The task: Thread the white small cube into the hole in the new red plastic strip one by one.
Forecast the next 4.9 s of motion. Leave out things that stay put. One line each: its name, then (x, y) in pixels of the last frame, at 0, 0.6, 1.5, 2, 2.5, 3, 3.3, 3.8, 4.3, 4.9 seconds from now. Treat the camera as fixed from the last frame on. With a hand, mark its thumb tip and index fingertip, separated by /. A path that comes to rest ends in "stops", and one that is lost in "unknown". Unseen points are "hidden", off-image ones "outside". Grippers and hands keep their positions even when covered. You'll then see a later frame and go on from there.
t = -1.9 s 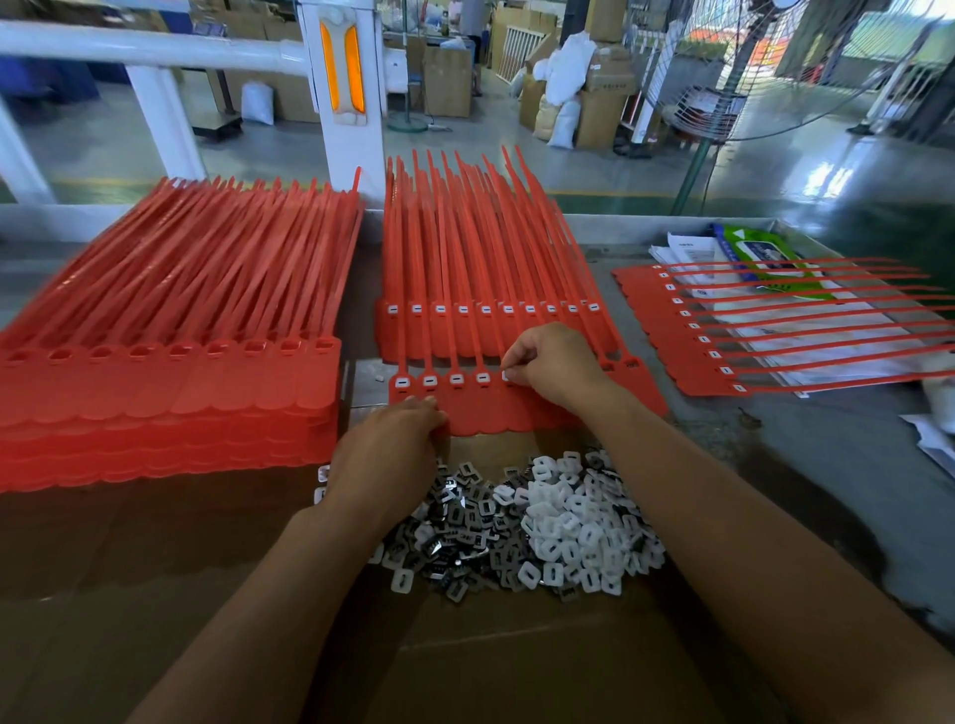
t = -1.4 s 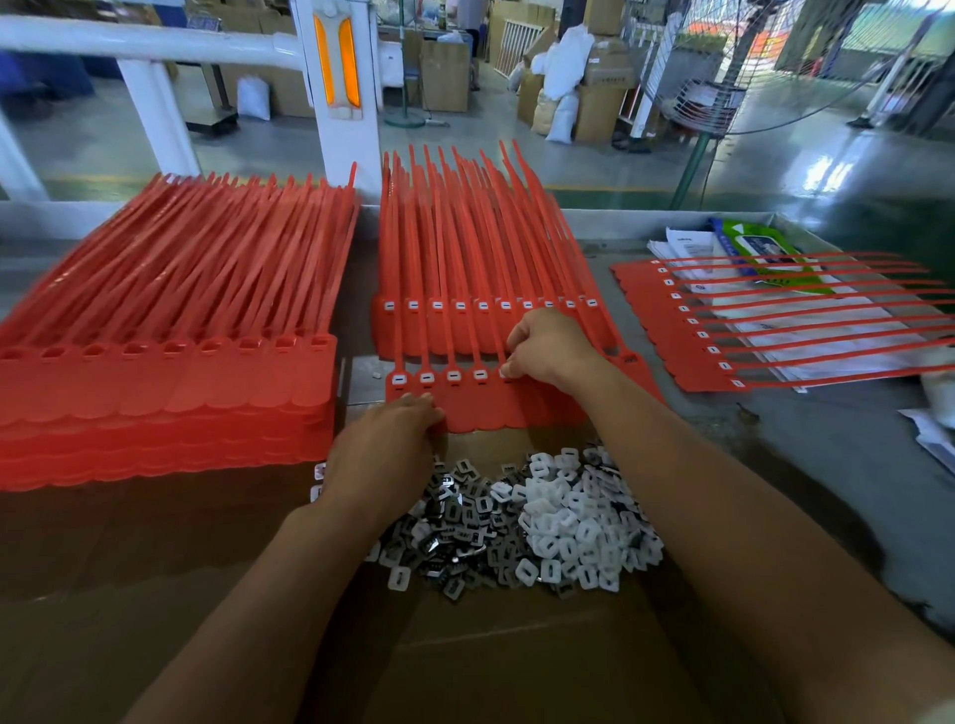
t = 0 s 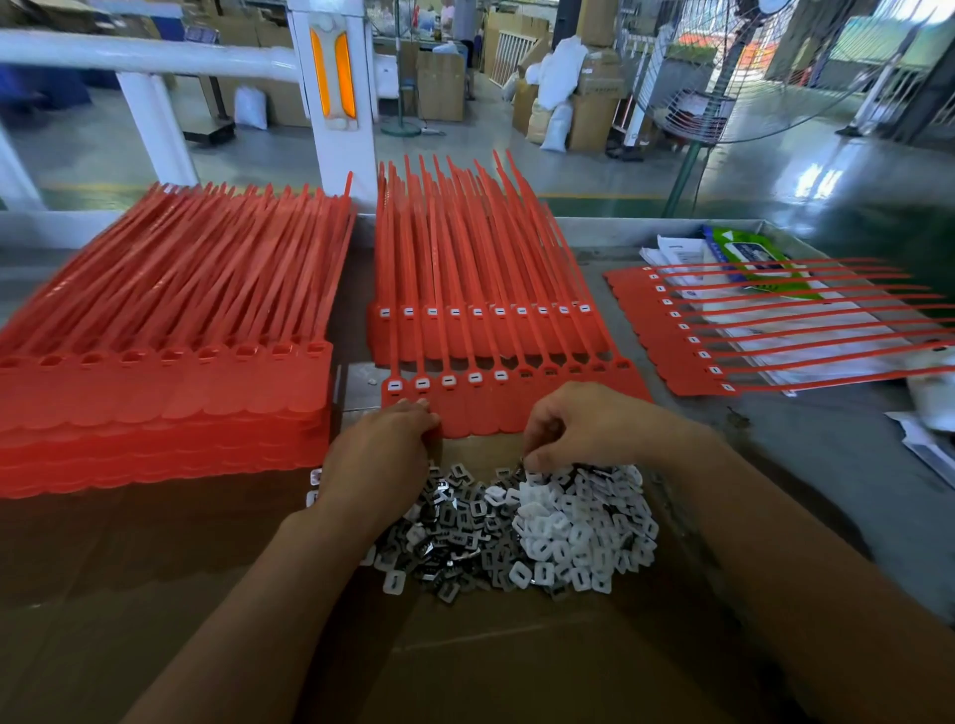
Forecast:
small white square insert: (533, 475) (537, 468) (545, 380) (535, 367) (525, 373) stops
right hand: (514, 463)/(521, 456) (527, 464)/(536, 453) (544, 384)/(536, 373) (539, 362)/(534, 363) (526, 367)/(521, 370) (523, 374)/(518, 371) (524, 379)/(517, 365) (525, 377)/(520, 365) (518, 370)/(519, 361) (516, 474)/(525, 461)

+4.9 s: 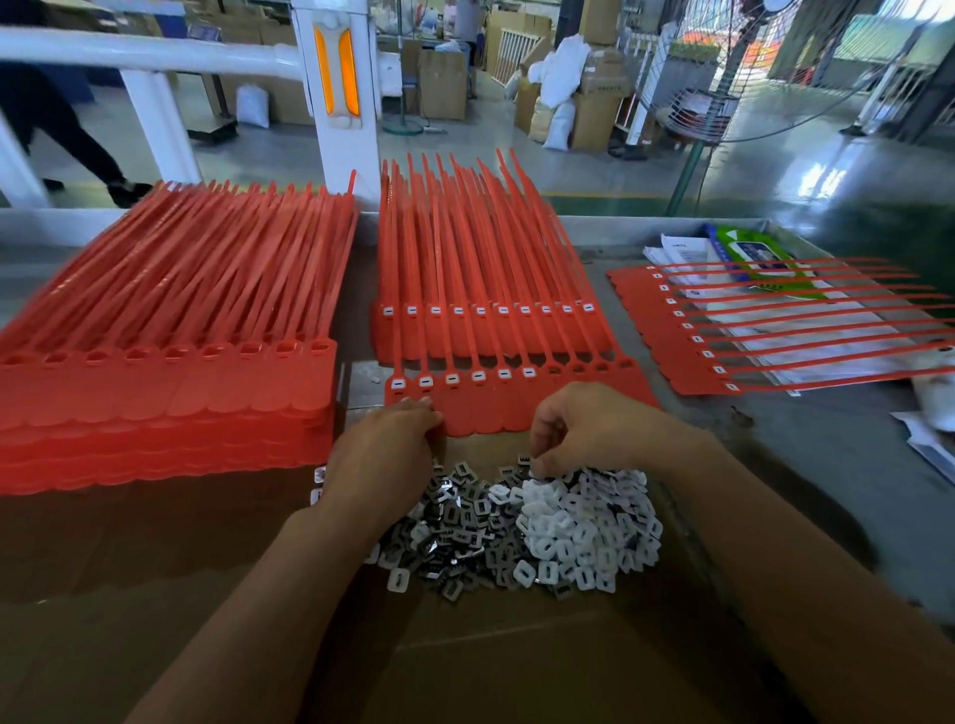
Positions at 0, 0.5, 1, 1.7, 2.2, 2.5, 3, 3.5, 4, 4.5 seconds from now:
small white square insert: (534, 475) (535, 450) (556, 385) (552, 371) stops
right hand: (521, 472)/(530, 459) (520, 439)/(528, 440) (542, 389)/(545, 373) (547, 364)/(541, 359) (548, 370)/(540, 360) (545, 374)/(544, 364) (548, 376)/(544, 364) (553, 366)/(552, 362) (526, 450)/(526, 440) (522, 456)/(530, 453)

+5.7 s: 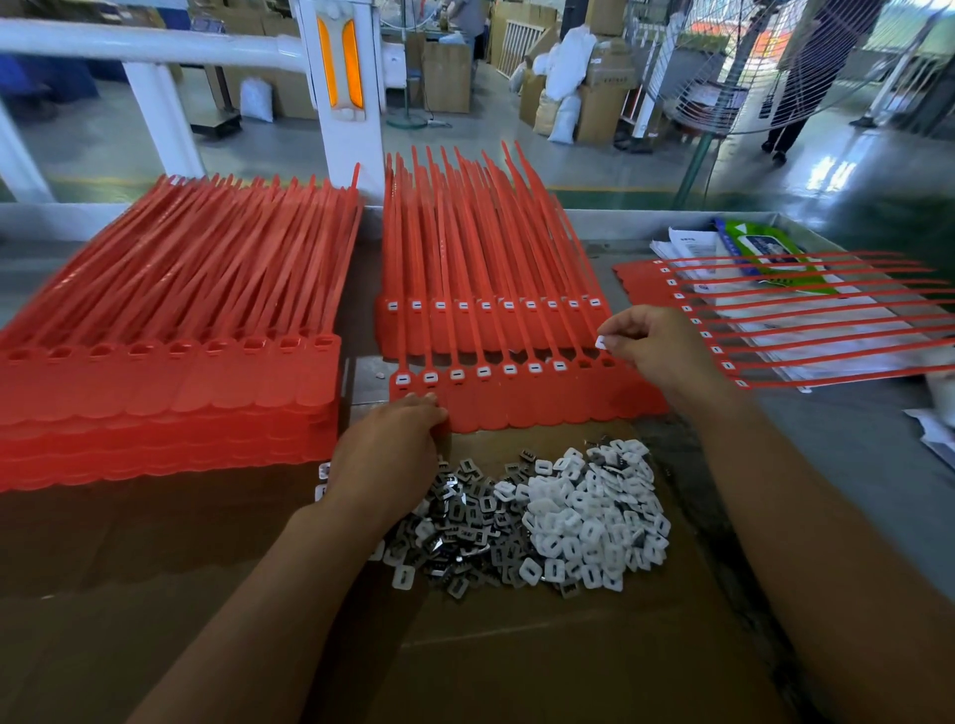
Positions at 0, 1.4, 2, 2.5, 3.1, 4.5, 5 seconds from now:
small white square insert: (603, 342) (581, 368) stops
small white square insert: hidden hidden hidden hidden (538, 468) (610, 362) (607, 365)
right hand: (599, 341)/(593, 332) (577, 372)/(582, 354) (577, 367)/(585, 359) (553, 410)/(552, 406) (528, 467)/(534, 461) (606, 360)/(596, 356) (599, 364)/(594, 356)

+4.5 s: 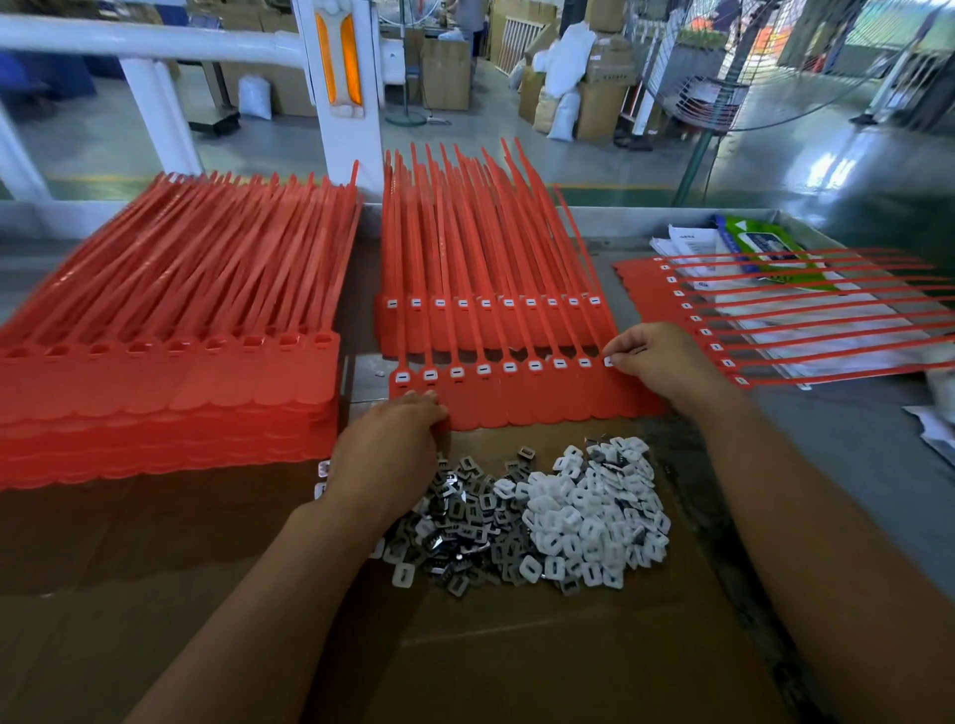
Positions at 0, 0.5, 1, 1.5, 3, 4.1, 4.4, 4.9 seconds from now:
small white square insert: hidden hidden hidden hidden hidden hidden (568, 453) (574, 434)
right hand: (606, 357)/(596, 354) (600, 361)/(594, 353) (603, 361)/(596, 356) (601, 367)/(597, 358) (600, 367)/(598, 350) (591, 361)/(589, 352) (567, 446)/(555, 442) (569, 432)/(572, 429)

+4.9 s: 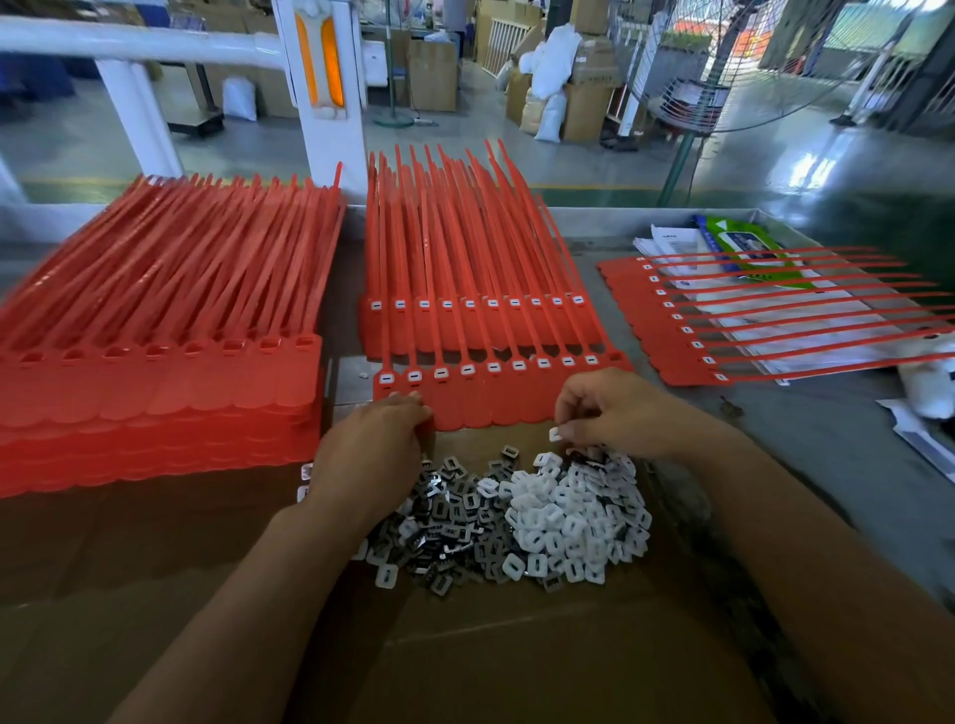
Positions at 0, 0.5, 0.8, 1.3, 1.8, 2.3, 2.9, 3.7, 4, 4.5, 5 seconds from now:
red plastic seal strip sheet: (497, 391) (495, 391) (496, 391) (496, 391) (495, 390) (495, 391) (495, 392) (496, 384) (482, 360) (474, 340) (473, 339)
small white square insert: (557, 433) (582, 380) (618, 344) (611, 355) (603, 356) (602, 358) (601, 362) (590, 319) stops
left hand: (404, 416)/(432, 391) (403, 418)/(430, 390) (404, 417)/(431, 390) (405, 416)/(432, 390) (401, 419)/(431, 390) (401, 418)/(431, 389) (402, 417)/(430, 387) (404, 419)/(431, 386) (415, 408)/(419, 369) (409, 408)/(420, 380) (419, 403)/(423, 402)
right hand: (551, 431)/(554, 428) (583, 379)/(576, 374) (620, 343)/(614, 335) (617, 351)/(610, 353) (611, 356)/(611, 350) (606, 354)/(604, 347) (617, 352)/(605, 358) (597, 356)/(595, 332) (574, 344)/(578, 321) (561, 318)/(582, 312) (585, 338)/(594, 335)

